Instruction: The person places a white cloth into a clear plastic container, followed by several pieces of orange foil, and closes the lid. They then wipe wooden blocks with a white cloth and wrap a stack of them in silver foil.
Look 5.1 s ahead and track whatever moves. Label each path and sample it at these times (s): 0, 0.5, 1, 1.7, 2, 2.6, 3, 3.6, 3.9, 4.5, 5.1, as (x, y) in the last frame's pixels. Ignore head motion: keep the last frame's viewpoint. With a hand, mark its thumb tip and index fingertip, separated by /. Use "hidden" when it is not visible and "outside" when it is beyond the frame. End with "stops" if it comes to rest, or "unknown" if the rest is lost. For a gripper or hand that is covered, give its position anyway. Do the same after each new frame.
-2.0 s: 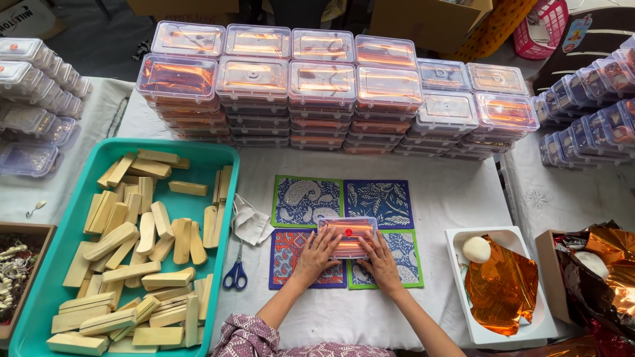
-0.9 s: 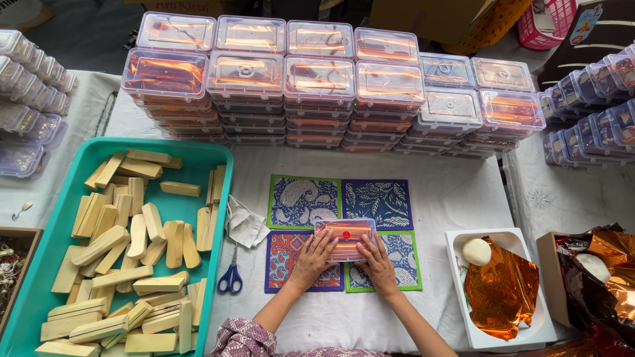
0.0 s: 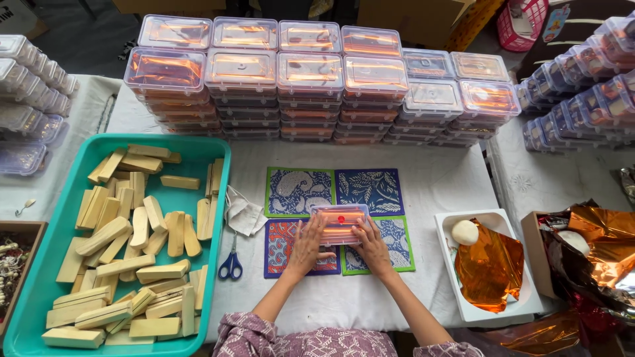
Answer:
white cloth: (244, 214) (250, 217) (330, 190) (338, 218) (324, 215) (355, 215) (324, 215) (337, 216) (338, 235) (325, 218) (360, 246)
left hand: (336, 255)/(325, 218) (258, 224)/(248, 216) (324, 202)/(320, 190) (329, 248)/(311, 221) (315, 246)/(311, 223) (330, 246)/(313, 221) (317, 245)/(313, 222) (325, 246)/(312, 221) (325, 246)/(312, 222) (317, 244)/(313, 222) (323, 245)/(307, 223)
right hand: (351, 245)/(353, 227) (337, 253)/(354, 224) (352, 248)/(361, 228) (333, 218)/(342, 196) (315, 222)/(318, 201) (347, 215)/(364, 196) (316, 222)/(326, 201) (326, 216)/(340, 196) (335, 238)/(338, 216) (317, 224)/(324, 202) (369, 243)/(359, 226)

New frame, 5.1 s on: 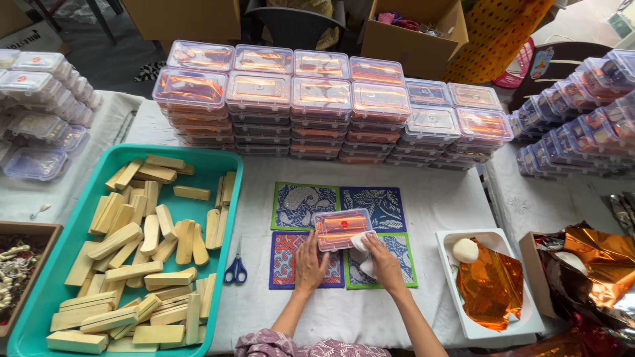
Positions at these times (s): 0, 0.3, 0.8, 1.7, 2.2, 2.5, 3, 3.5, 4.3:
clear plastic container with orange foil: (344, 229) (346, 228) (346, 228) (346, 228) (345, 229) (347, 230) (347, 243) (369, 245) (461, 153)
white cloth: (363, 254) (343, 275) (325, 269) (290, 226) (254, 224) stops
left hand: (327, 252)/(312, 230) (328, 263)/(317, 244) (304, 250)/(300, 250) (284, 230)/(271, 222) (286, 237)/(266, 230) (328, 243)/(314, 232) (326, 249)/(312, 241) (345, 249)/(327, 239) (355, 262)/(350, 243)
right hand: (372, 252)/(362, 234) (343, 265)/(339, 260) (349, 264)/(326, 260) (338, 261)/(324, 257) (360, 251)/(363, 246) (360, 238)/(378, 226) (369, 252)/(376, 242) (380, 259)/(379, 257) (478, 165)/(494, 162)

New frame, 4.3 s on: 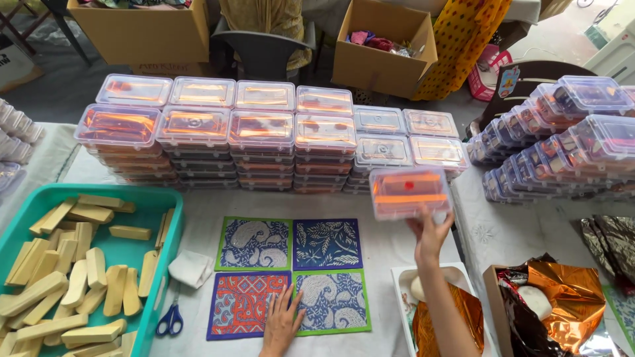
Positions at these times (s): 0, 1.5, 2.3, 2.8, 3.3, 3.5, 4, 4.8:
clear plastic container with orange foil: (410, 192) (382, 111) (381, 116) stops
pale wooden block: (93, 334) (93, 334) (93, 334) (93, 334) (111, 333) (114, 331) (123, 332) (317, 281)
left hand: (305, 311)/(300, 289) (304, 309)/(304, 291) (274, 314)/(266, 304) (108, 316)/(99, 308) (120, 312)/(96, 303) (136, 318)/(118, 305) (138, 340)/(119, 330) (254, 328)/(253, 313)
right hand: (424, 208)/(443, 201) (389, 119)/(413, 105) (283, 303)/(290, 280) (282, 303)/(289, 279) (282, 302)/(289, 279) (283, 302)/(290, 279) (282, 301)/(290, 278) (316, 283)/(325, 269)

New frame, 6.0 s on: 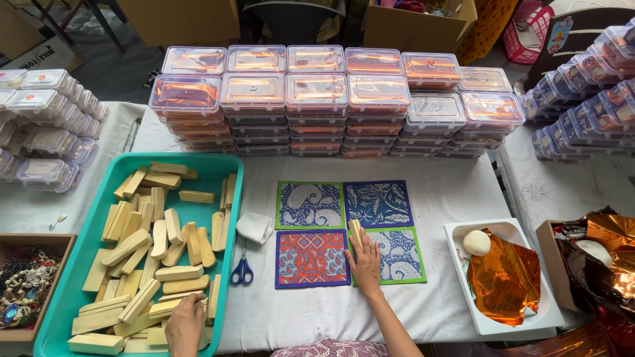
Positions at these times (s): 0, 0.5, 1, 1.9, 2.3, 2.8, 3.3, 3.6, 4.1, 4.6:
white cloth: (255, 227) (255, 227) (255, 227) (255, 227) (255, 227) (252, 225) (345, 256) (345, 264) (365, 275) (375, 268)
pale wooden block: (356, 235) (357, 235) (359, 237) (343, 243) (352, 239) stops
pale wooden block: (186, 300) (153, 289) (254, 253) (331, 241) stops
left hand: (202, 306)/(201, 297) (165, 276)/(158, 270) (241, 263)/(256, 261) (335, 253)/(332, 252) (322, 259)/(313, 250) (271, 239)/(266, 228) (334, 258)/(339, 253) (332, 265)/(327, 253) (351, 276)/(350, 276) (365, 283)/(359, 276)
right hand: (345, 251)/(351, 235) (345, 252)/(351, 236) (352, 250)/(353, 238) (345, 250)/(349, 240) (345, 257)/(354, 236) (347, 256)/(356, 237) (360, 251)/(355, 241) (356, 260)/(353, 254) (377, 258)/(376, 257) (383, 249)/(382, 251)

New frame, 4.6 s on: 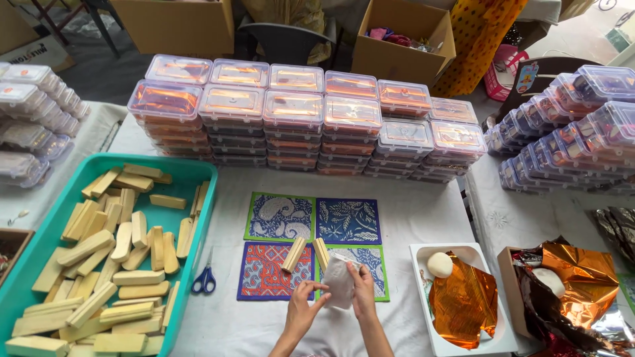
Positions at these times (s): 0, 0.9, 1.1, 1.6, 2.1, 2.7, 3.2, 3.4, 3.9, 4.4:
white cloth: (339, 282) (332, 269) (333, 266) (330, 254) (330, 254) (331, 267) (319, 263) (324, 255) (327, 252) (314, 257)
pale wooden block: (321, 253) (321, 253) (321, 253) hidden hidden (314, 256) (304, 262) (304, 251) (315, 261) (315, 235)
left hand: (329, 296)/(324, 289) (336, 275)/(324, 270) (338, 272)/(327, 268) (297, 245)/(283, 233) (307, 278)/(308, 272) (318, 266)/(306, 242) (308, 260)/(300, 244) (291, 250)/(289, 246) (324, 270)/(319, 263) (317, 266)/(284, 231)
right hand: (351, 264)/(350, 265) (338, 266)/(333, 264) (340, 263)/(333, 260) (351, 236)/(362, 221) (325, 265)/(317, 245) (332, 251)/(325, 255) (332, 246)/(323, 246) (341, 242)/(329, 241) (337, 243)/(343, 228) (319, 249)/(315, 238)

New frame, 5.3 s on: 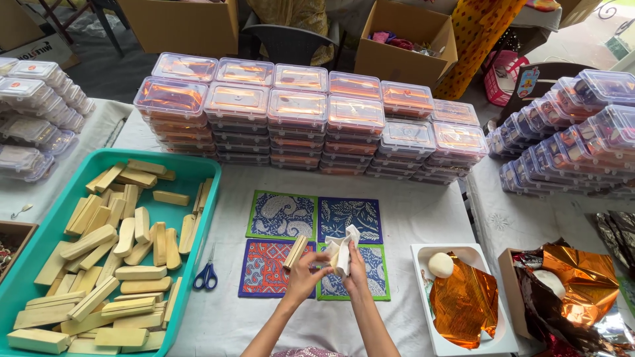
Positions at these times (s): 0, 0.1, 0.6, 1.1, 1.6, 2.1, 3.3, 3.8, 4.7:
white cloth: (342, 250) (339, 250) (328, 255) (326, 255) (344, 250) (318, 255) (324, 258) (343, 255) (351, 253)
pale wooden block: (336, 260) (333, 259) (328, 250) (308, 242) (333, 259) (311, 243) (308, 254) (340, 269) (342, 274)
left hand: (332, 270)/(329, 255) (329, 266)/(317, 241) (336, 272)/(309, 239) (319, 249)/(306, 227) (340, 278)/(335, 261) (322, 268)/(303, 234) (325, 268)/(299, 229) (342, 290)/(335, 253) (333, 278)/(337, 270)
right hand: (353, 242)/(345, 237) (351, 242)/(343, 238) (339, 244)/(327, 241) (328, 249)/(320, 247) (350, 242)/(341, 238) (323, 251)/(318, 245) (324, 255)/(319, 250) (352, 250)/(344, 246) (357, 249)/(348, 249)

